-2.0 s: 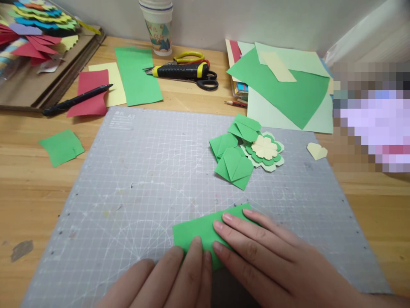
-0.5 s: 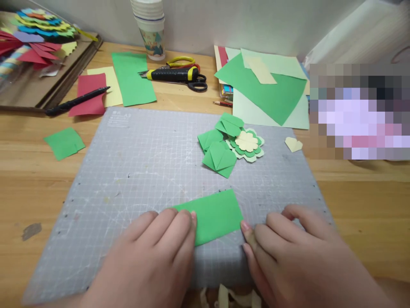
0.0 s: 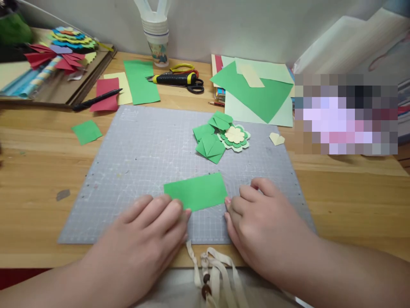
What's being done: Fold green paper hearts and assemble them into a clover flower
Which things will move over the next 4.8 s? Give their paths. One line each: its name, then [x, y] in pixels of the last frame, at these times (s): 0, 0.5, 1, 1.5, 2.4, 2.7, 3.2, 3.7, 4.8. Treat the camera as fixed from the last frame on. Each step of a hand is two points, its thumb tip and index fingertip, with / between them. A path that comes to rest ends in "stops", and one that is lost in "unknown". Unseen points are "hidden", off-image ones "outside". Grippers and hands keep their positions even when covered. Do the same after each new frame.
green square paper sheet: [195, 192] [193, 195] [196, 195] [222, 227] [211, 210] [207, 203] [198, 197] [196, 190] [202, 185]
left hand: [194, 227]/[204, 215] [183, 202]/[177, 188] [188, 193]/[195, 195] unknown
right hand: [244, 215]/[253, 229] [236, 194]/[246, 212] [223, 193]/[214, 170] [247, 202]/[234, 212] [241, 199]/[229, 207] [237, 198]/[224, 206] [222, 215]/[206, 216] [230, 215]/[228, 220] [227, 210]/[209, 198]

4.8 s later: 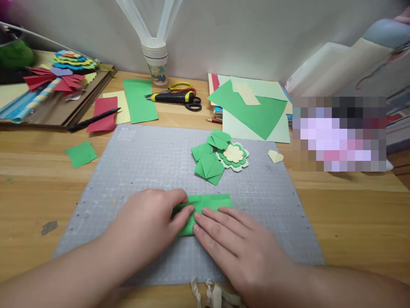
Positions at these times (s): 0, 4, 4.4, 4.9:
left hand: [201, 205]/[192, 216] [193, 229]/[207, 221] stops
right hand: [229, 245]/[209, 228] [232, 227]/[221, 218] stops

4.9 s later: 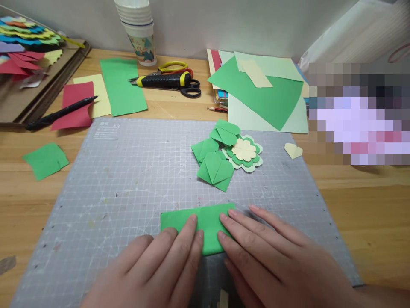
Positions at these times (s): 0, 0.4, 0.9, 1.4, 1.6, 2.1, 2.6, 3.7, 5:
green square paper sheet: [201, 230] [201, 230] [201, 230] [201, 231] [201, 231] [203, 232] [204, 231] [195, 233] [198, 282]
left hand: [195, 261]/[213, 240] [195, 257]/[211, 238] [195, 261]/[209, 238] [195, 260]/[211, 237] [194, 260]/[211, 239] [219, 265]/[217, 225] [211, 265]/[216, 216] outside/[188, 281] [194, 282]/[206, 247]
right hand: [248, 252]/[230, 236] [247, 253]/[229, 236] [248, 253]/[229, 236] [248, 251]/[229, 234] [247, 252]/[228, 235] [247, 249]/[228, 233] [225, 265]/[213, 255] [260, 266]/[276, 288] [240, 233]/[239, 240]

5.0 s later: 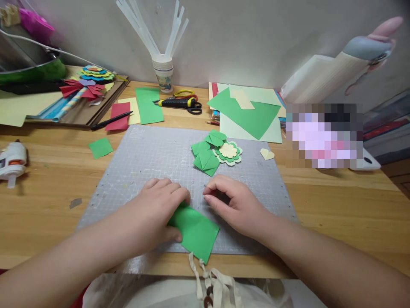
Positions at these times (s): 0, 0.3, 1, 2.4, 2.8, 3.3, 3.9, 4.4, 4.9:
green square paper sheet: [192, 228] [195, 204] hidden [199, 193] [201, 191] stops
left hand: [190, 230]/[200, 207] [201, 205]/[188, 207] unknown
right hand: [222, 196]/[220, 199] [223, 196]/[220, 182] [234, 187]/[241, 159] [229, 214]/[230, 223] [230, 201]/[235, 212] stops

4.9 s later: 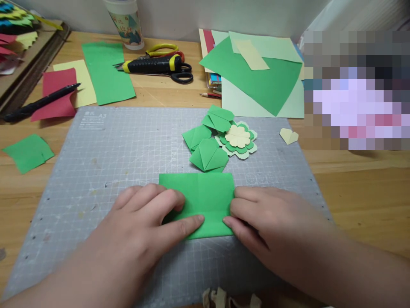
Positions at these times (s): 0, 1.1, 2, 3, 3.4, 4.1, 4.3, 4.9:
left hand: [174, 222]/[220, 222] [172, 226]/[217, 222] [176, 273]/[191, 240] [200, 273]/[215, 238] [201, 272]/[210, 239] [202, 277]/[213, 240] [203, 277]/[214, 241] [201, 277]/[212, 243]
right hand: [244, 215]/[250, 227] [256, 257]/[242, 243] [261, 267]/[245, 237] [228, 220]/[233, 219] [229, 214]/[243, 227] [220, 215]/[227, 220] [223, 210]/[227, 217] [215, 213]/[220, 221]

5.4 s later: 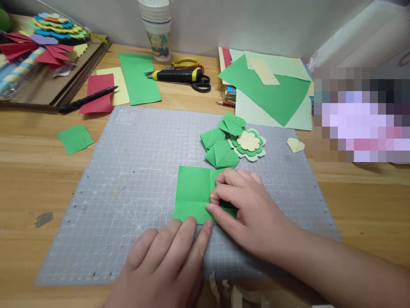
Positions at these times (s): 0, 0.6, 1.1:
left hand: [211, 256]/[222, 228] [214, 255]/[220, 229] [179, 249]/[183, 228]

